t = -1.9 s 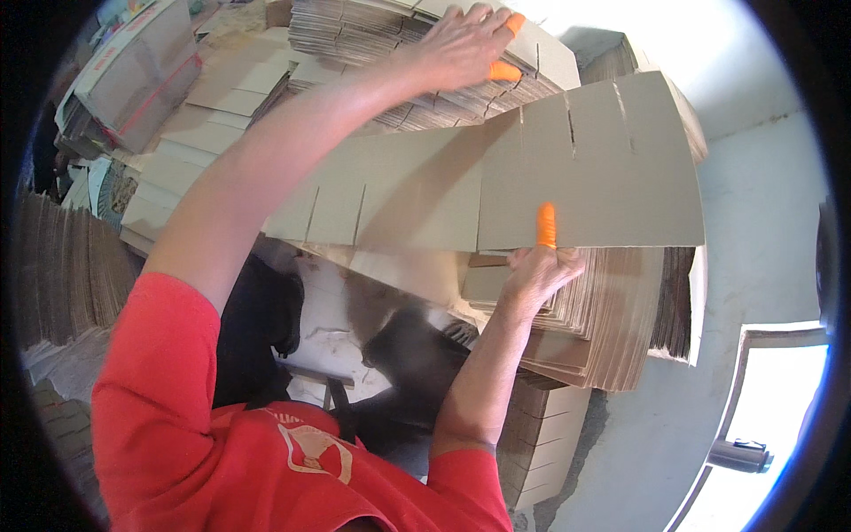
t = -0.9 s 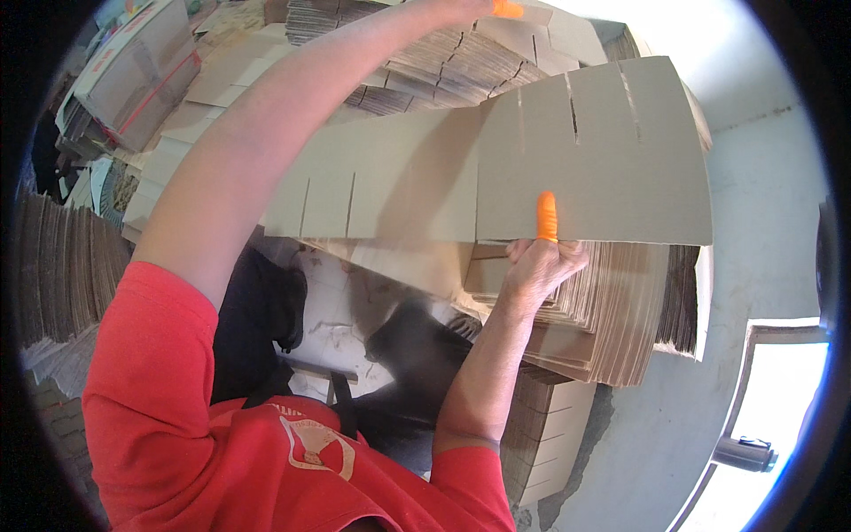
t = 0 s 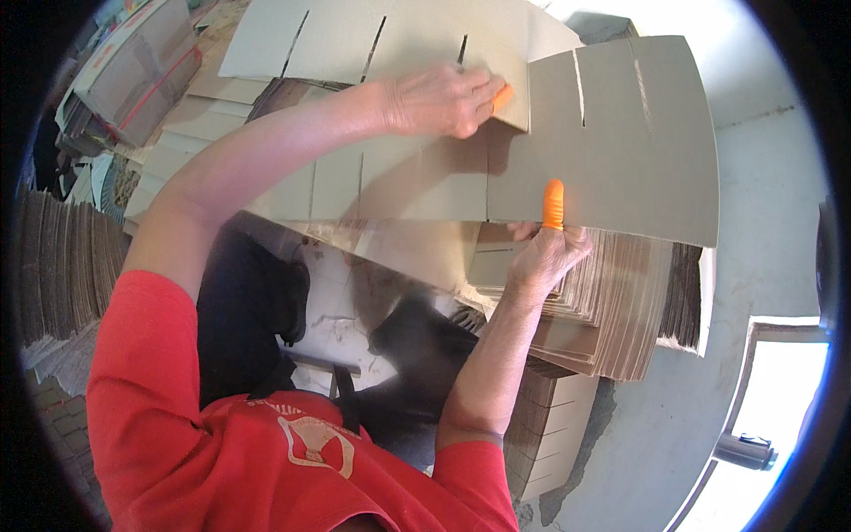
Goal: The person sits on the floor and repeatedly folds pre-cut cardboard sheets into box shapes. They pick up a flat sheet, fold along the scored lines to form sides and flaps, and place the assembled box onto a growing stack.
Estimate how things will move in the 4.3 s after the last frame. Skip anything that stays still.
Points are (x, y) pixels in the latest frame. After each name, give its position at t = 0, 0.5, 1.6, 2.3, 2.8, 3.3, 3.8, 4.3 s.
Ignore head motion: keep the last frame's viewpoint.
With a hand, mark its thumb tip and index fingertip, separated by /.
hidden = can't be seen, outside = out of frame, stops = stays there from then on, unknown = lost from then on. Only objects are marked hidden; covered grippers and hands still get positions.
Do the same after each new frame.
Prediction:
short slotted cardboard sheet: (598, 144) (561, 149) (559, 147) (542, 158) (538, 152) (544, 151) (556, 135) (454, 214)
long slotted cardboard strip: (366, 184) hidden hidden hidden hidden hidden hidden (347, 228)
long slotted cardboard strip: (386, 47) (354, 143) (361, 158) hidden hidden hidden hidden (351, 196)
long slotted cardboard strip: hidden (442, 7) (398, 25) (379, 169) (379, 152) (377, 151) (348, 191) (353, 158)
long slotted cardboard strip: hidden hidden hidden (450, 10) (457, 23) (453, 33) (375, 67) (353, 127)
left hand: (467, 102)/(486, 89) (442, 233)/(468, 195) (479, 80)/(483, 71) (496, 127)/(502, 73) (505, 29)/(501, 29) (508, 44)/(504, 38) (479, 149)/(490, 136) (426, 95)/(425, 64)
right hand: (552, 198)/(542, 193) (544, 219)/(540, 191) (541, 205)/(536, 184) (532, 228)/(532, 194) (530, 212)/(531, 183) (537, 214)/(540, 185) (519, 199)/(564, 175) (477, 111)/(480, 102)

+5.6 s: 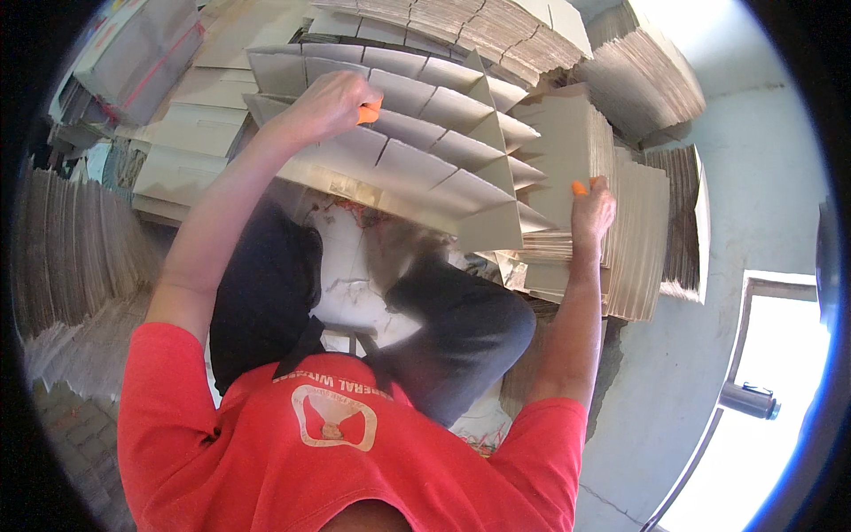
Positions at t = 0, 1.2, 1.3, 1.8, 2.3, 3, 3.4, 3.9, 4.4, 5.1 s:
short slotted cardboard sheet: (495, 166) (491, 246) (492, 246) (499, 252) (501, 250) (500, 234) (504, 175) (505, 166) (505, 230) (508, 233)
long slotted cardboard strip: (392, 173) (363, 183) (363, 182) (369, 186) (369, 188) (357, 191) (369, 185) (390, 188) (369, 189) (360, 195)
long slotted cardboard strip: (399, 129) (339, 114) (331, 107) (371, 132) (370, 133) (350, 111) (375, 118) (395, 137) (375, 123) (336, 111)
long slotted cardboard strip: (406, 96) (345, 82) (346, 77) (383, 93) (381, 91) (351, 76) (378, 86) (400, 96) (372, 85) (338, 76)
long slotted cardboard strip: (410, 65) (347, 56) (349, 52) (372, 60) (371, 60) (353, 48) (379, 55) (401, 63) (366, 55) (329, 48)
short slotted cardboard sheet: (556, 157) (507, 123) (506, 121) (510, 122) (474, 134) (464, 126) (450, 149) (445, 152) (442, 163) (438, 229)
short slotted cardboard sheet: hidden hidden hidden hidden hidden hidden (546, 136) (559, 157) (550, 88) (443, 92)
left hand: (367, 114)/(372, 103) (391, 166)/(389, 156) (397, 147)/(395, 136) (386, 49)/(387, 47) (388, 49)/(392, 44) (395, 176)/(398, 168) (401, 173)/(412, 165) (381, 171)/(390, 138) (359, 166)/(362, 148) (354, 161)/(358, 157)
right hand: (579, 185)/(593, 184) (564, 175)/(590, 123) (559, 175)/(583, 125) (569, 182)/(591, 128) (521, 168)/(521, 115) (492, 136)/(489, 92) (488, 161)/(487, 144) (581, 183)/(599, 181) (634, 162)/(679, 126) (521, 130)/(547, 65)

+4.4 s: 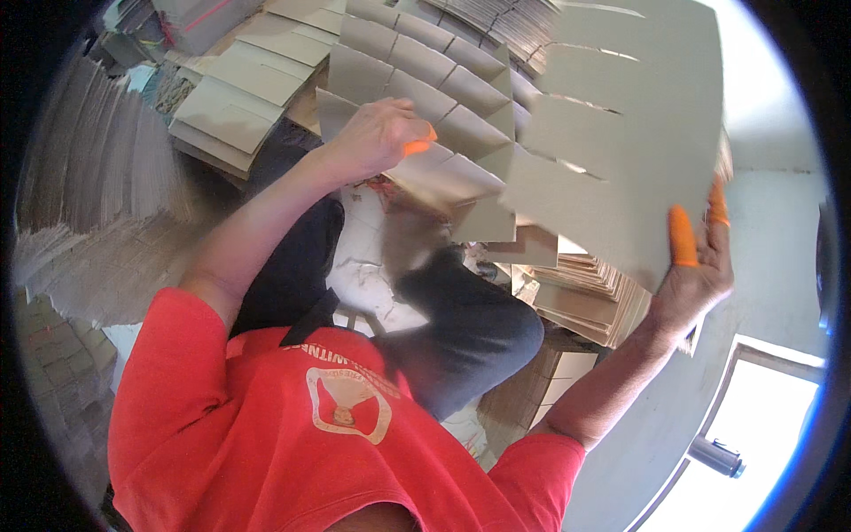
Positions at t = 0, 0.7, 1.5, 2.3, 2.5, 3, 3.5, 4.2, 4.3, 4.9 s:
short slotted cardboard sheet: (529, 245) (532, 247) (537, 253) (548, 182) (548, 182) (544, 193) (540, 249) (544, 252) (539, 252) (554, 197)
long slotted cardboard strip: (425, 173) (414, 176) (407, 177) (448, 175) (448, 175) (438, 168) (377, 152) (369, 153) (365, 154) (354, 151)
long slotted cardboard strip: (445, 113) (411, 91) (412, 86) (468, 128) (468, 128) (463, 123) (357, 67) (354, 63) stops
long slotted cardboard strip: (452, 77) (421, 59) (418, 55) (480, 91) (480, 91) (474, 91) (364, 35) (358, 33) stops
long slotted cardboard strip: (455, 48) (421, 30) (419, 27) (486, 62) (486, 62) (480, 63) (366, 7) (359, 7) stops
short slotted cardboard sheet: (499, 166) (481, 226) (487, 223) (510, 155) (510, 155) (504, 158) (484, 217) (484, 222) (484, 223) (471, 222)
short slotted cardboard sheet: (618, 126) (528, 103) (483, 104) (452, 125) (452, 125) (446, 128) (432, 194) stops
short slotted cardboard sheet: hidden hidden hidden (588, 186) (590, 185) (687, 162) (473, 58) (450, 63) (437, 67) (411, 72)
left hand: (420, 148)/(428, 133) (417, 143)/(421, 140) (430, 136)/(423, 134) (404, 139)/(423, 104) (392, 131)/(407, 99) (374, 118)/(379, 99) (374, 118)/(381, 108) (379, 114)/(381, 106) stops
right hand: (671, 207)/(713, 186) (584, 155)/(618, 106) (514, 135)/(532, 88) (608, 222)/(626, 221) (600, 224)/(614, 224) (699, 219)/(716, 219) (557, 93)/(574, 51) (522, 90)/(537, 46) (505, 89)/(516, 46) (434, 82)/(438, 52)

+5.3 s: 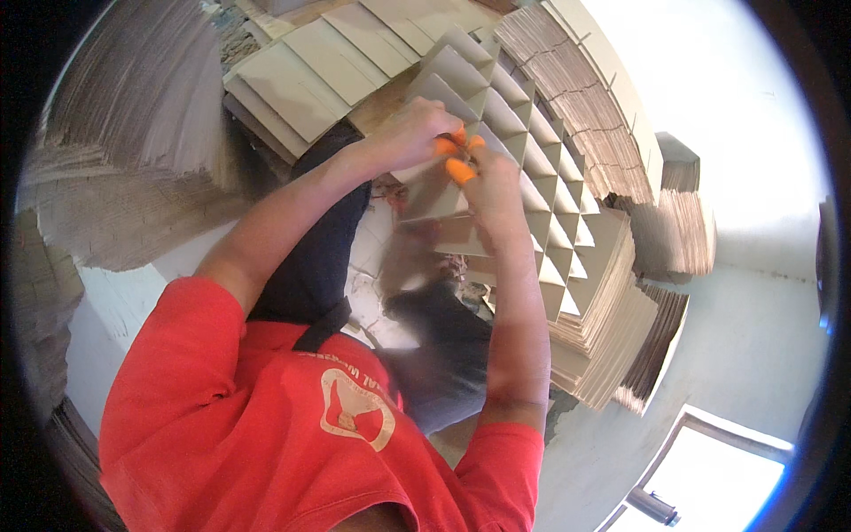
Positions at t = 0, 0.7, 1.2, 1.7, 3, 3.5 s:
long slotted cardboard strip: (459, 199) (483, 229) (604, 136) outside hidden hidden
short slotted cardboard sheet: (598, 259) (598, 259) (598, 259) (575, 260) (672, 283) (661, 267)
long slotted cardboard strip: (612, 73) (612, 73) (612, 73) (612, 73) (634, 107) (640, 117)
left hand: (451, 153)/(458, 141) (479, 158)/(548, 162) outside (472, 5)/(475, 4) (622, 142)/(626, 134) (644, 133)/(643, 131)
right hand: (466, 167)/(476, 154) (502, 294)/(516, 282) (675, 361)/(697, 370) (583, 290)/(600, 290) (649, 305)/(645, 305) (633, 287)/(631, 287)

